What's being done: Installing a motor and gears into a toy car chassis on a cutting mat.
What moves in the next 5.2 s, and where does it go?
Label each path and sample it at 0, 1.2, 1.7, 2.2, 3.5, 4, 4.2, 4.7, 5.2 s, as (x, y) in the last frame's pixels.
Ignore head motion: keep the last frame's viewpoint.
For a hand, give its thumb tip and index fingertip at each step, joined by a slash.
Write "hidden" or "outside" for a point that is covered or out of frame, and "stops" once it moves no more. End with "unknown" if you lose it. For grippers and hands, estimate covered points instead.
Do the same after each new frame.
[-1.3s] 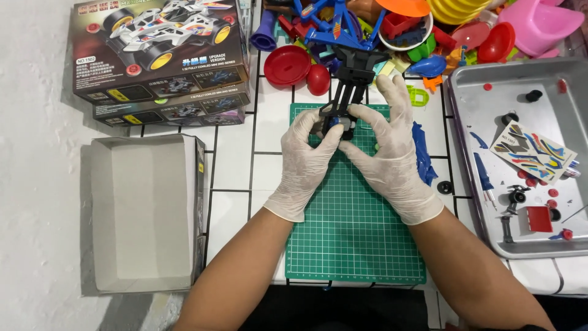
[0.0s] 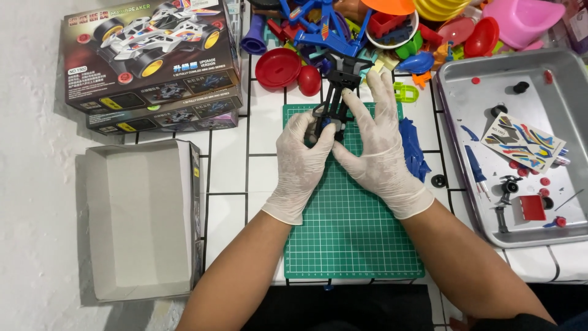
black toy car chassis with motor: (336, 99) (338, 107) (360, 122) (361, 125) (345, 108) (327, 130) (325, 131) stops
left hand: (335, 123)/(324, 123) (333, 128)/(324, 131) (357, 144)/(343, 143) (357, 146)/(345, 144) (341, 127)/(337, 123) (316, 113)/(335, 104) (309, 112)/(332, 112) (309, 118)/(331, 119) (311, 120)/(331, 122)
right hand: (330, 138)/(342, 91) (352, 125)/(367, 77) (368, 110)/(388, 71) (371, 113)/(386, 73) (339, 128)/(343, 106) (324, 149)/(328, 124) (322, 149)/(328, 127) (334, 139)/(328, 117) (332, 141)/(329, 118)

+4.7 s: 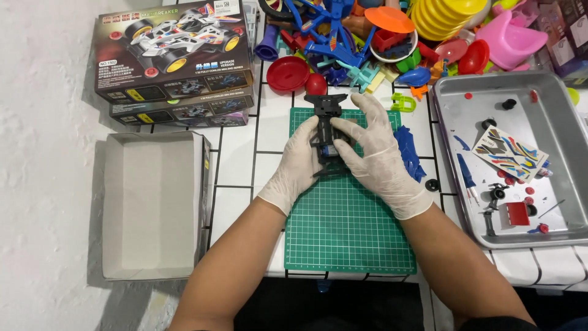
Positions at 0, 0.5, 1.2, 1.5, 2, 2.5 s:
left hand: (315, 120)/(336, 122) (317, 122)/(335, 125) (319, 118)/(340, 122) (318, 114)/(344, 120) (320, 119)/(346, 126) (321, 119)/(349, 126)
right hand: (338, 140)/(333, 119) (336, 142)/(334, 120) (350, 127)/(346, 110) (376, 115)/(387, 88) (395, 103)/(391, 131) (548, 167)/(532, 190)

